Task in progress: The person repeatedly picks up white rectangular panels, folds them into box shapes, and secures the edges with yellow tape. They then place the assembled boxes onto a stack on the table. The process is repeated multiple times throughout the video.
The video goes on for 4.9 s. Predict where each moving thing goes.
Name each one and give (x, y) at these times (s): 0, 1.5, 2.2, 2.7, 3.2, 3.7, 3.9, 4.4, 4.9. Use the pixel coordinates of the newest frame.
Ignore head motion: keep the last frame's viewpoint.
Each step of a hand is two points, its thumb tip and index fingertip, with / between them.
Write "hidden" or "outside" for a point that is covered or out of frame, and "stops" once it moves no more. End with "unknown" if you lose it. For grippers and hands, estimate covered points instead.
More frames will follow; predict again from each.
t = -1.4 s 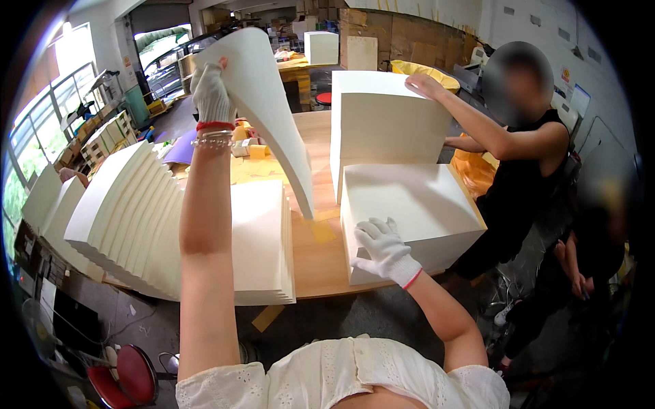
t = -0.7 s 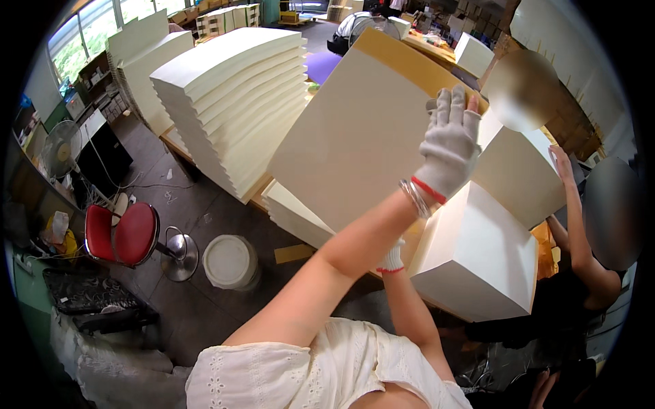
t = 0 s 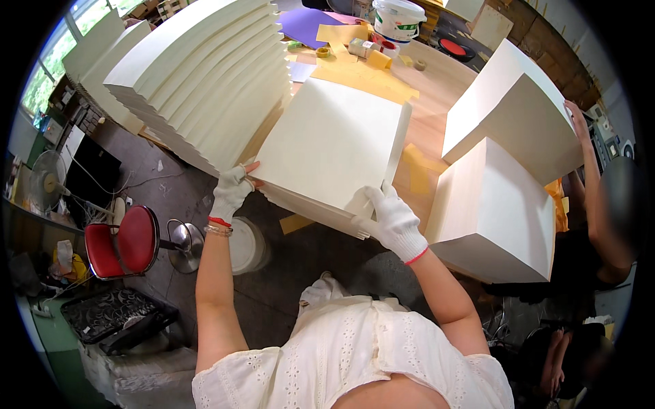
bundle of white paper sheets: (333, 143) (358, 145) stops
bundle of white paper sheets: (514, 210) (514, 210) (514, 210) (514, 210) (514, 210) (527, 211) (533, 209) (532, 209) (519, 208)
long yellow paper strip: (553, 242) (553, 242) (553, 242) (553, 242) (553, 242) (547, 241) (548, 237) (546, 235) (552, 228)
left hand: (255, 183)/(258, 164) (243, 193)/(235, 171) (346, 79)/(329, 62) (370, 72)/(358, 53) (491, 154)/(501, 142) (530, 267)/(540, 261) (530, 265)/(539, 260) (532, 262)/(542, 260) (535, 263)/(551, 250)
right hand: (357, 223)/(370, 191) (384, 86)/(392, 78) (437, 304)/(444, 294) (444, 300)/(451, 289) (522, 299)/(523, 290) (512, 301)/(513, 292) (509, 301)/(511, 292) (515, 300)/(520, 290) (541, 277)/(549, 266)

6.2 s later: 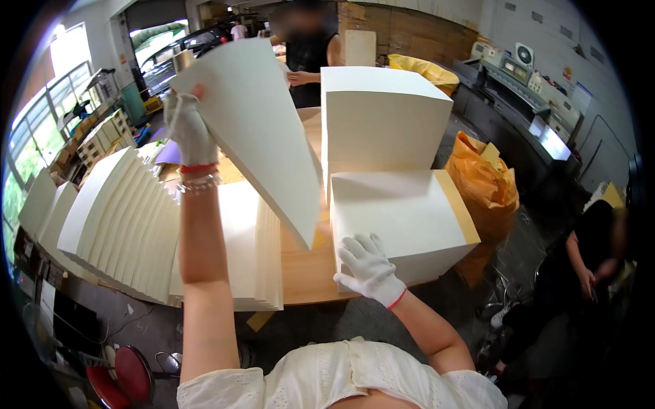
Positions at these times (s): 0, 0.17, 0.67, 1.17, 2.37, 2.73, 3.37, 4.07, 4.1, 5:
bundle of white paper sheets: (261, 133) (240, 107) (216, 175) (228, 243) (223, 245) (225, 235) stops
long yellow paper strip: hidden hidden (211, 62) (231, 180) (231, 180) (231, 180) (231, 180) hidden hidden hidden
left hand: (189, 92)/(186, 77) (170, 70)/(166, 59) (272, 131)/(215, 88) (179, 284)/(170, 268) (181, 297)/(182, 289) (178, 295)/(171, 280) (196, 293)/(196, 279) (194, 293)/(192, 281) (201, 290)/(199, 278) (449, 247)/(465, 227)
right hand: (340, 277)/(345, 256) (342, 277)/(344, 250) (265, 248)/(277, 214) (254, 257)/(262, 239) (263, 302)/(255, 272) (262, 290)/(269, 258) (270, 209)/(289, 202) (291, 246)/(289, 247) (294, 252)/(291, 255) (418, 300)/(414, 296)

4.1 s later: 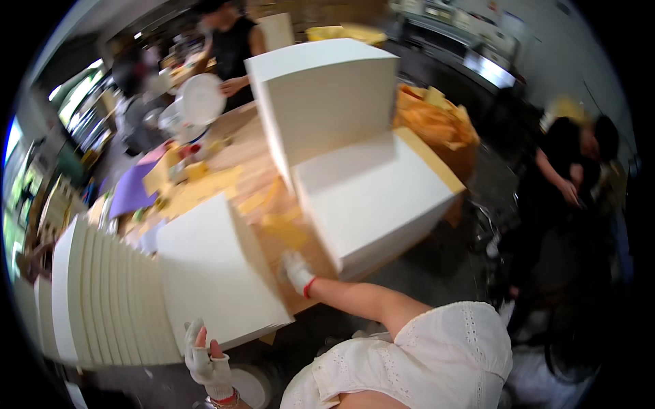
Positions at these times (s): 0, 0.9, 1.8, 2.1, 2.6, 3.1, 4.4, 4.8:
bundle of white paper sheets: (374, 189) (374, 189) (374, 189) (374, 189) (374, 189) (372, 152) (372, 156) (369, 161)
short yellow paper strip: (431, 160) (431, 160) (431, 160) (431, 160) (431, 160) (431, 160) (432, 142) (429, 140)
left hand: (213, 338)/(206, 326) (444, 204)/(455, 182) (460, 210)/(452, 178) (481, 193)/(448, 175) (470, 213)/(459, 190) (459, 209)/(457, 192) (462, 198)/(461, 187) (462, 189)/(458, 179)
right hand: (285, 255)/(283, 258) (425, 263)/(420, 261) (422, 290)/(417, 289) (424, 294)/(418, 293) (421, 297)/(416, 296) (419, 299)/(415, 297) (420, 294)/(415, 293) (481, 237)/(473, 229)

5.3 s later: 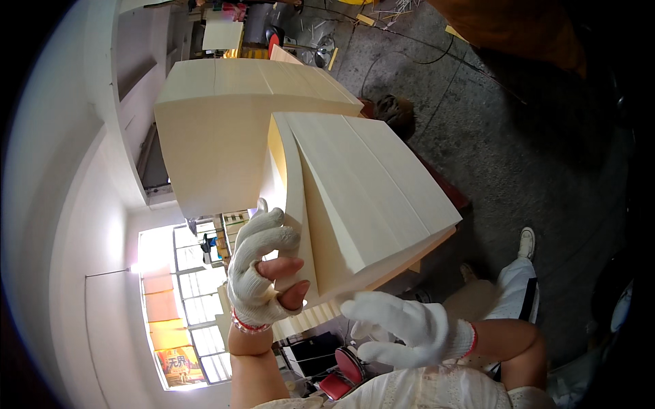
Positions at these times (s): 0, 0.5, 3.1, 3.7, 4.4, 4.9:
bundle of white paper sheets: (283, 194) (289, 195) (285, 258) (280, 249) stops
left hand: (315, 279)/(300, 264) (316, 267)/(300, 253) (220, 245)/(226, 234) (290, 302)/(278, 290) (285, 299)/(278, 288) (283, 299)/(275, 288)
right hand: (365, 354)/(351, 309) (396, 324)/(385, 295) (300, 312)/(296, 302) (303, 310)/(296, 302) (302, 316)/(297, 304) (307, 304)/(299, 294)

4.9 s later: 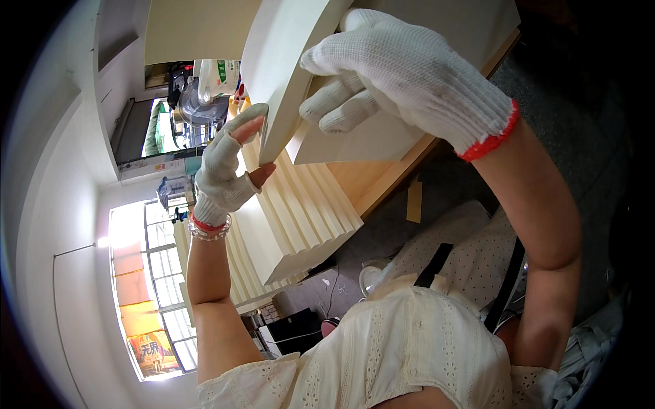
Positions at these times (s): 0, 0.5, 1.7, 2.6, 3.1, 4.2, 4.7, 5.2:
bundle of white paper sheets: (278, 59) (281, 60) outside outside (120, 136) (159, 155) (147, 153) (106, 254)
left hand: (271, 163)/(261, 117) (274, 155)/(258, 101) (310, 128)/(267, 51) outside (101, 195)/(97, 199) (139, 199)/(131, 190) (118, 191)/(119, 183) (95, 293)/(95, 286)
right hand: (338, 92)/(322, 75) (327, 93)/(317, 79) outside outside outside (331, 25)/(316, 6) outside outside

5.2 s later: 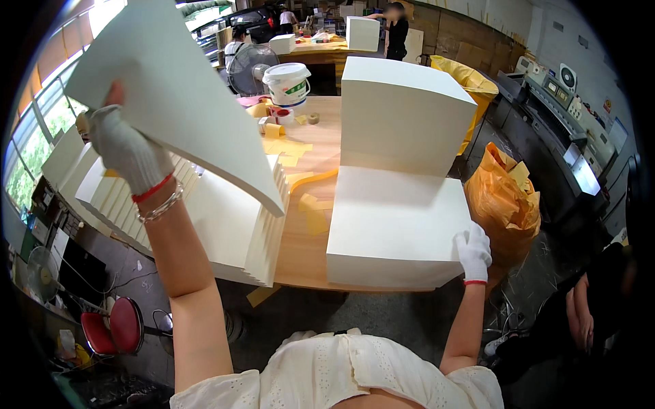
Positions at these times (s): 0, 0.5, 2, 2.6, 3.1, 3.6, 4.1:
bundle of white paper sheets: (179, 97) (119, 129) (227, 210) (227, 209) (230, 209) (226, 202) (223, 186)
short yellow paper strip: hidden hidden (202, 179) (202, 179) (202, 179) (205, 166) (321, 185)
left hand: (116, 87)/(119, 78) (86, 149)/(75, 154) (172, 250)/(181, 237) (175, 250)/(179, 238) (178, 251)/(179, 235) (199, 156)/(196, 154) (330, 165)/(333, 159)
right hand: (457, 238)/(466, 228) (253, 234)/(269, 176) (241, 267)/(243, 248) (242, 267)/(243, 248) (244, 271)/(245, 250) (239, 273)/(240, 253) (358, 311)/(369, 294)

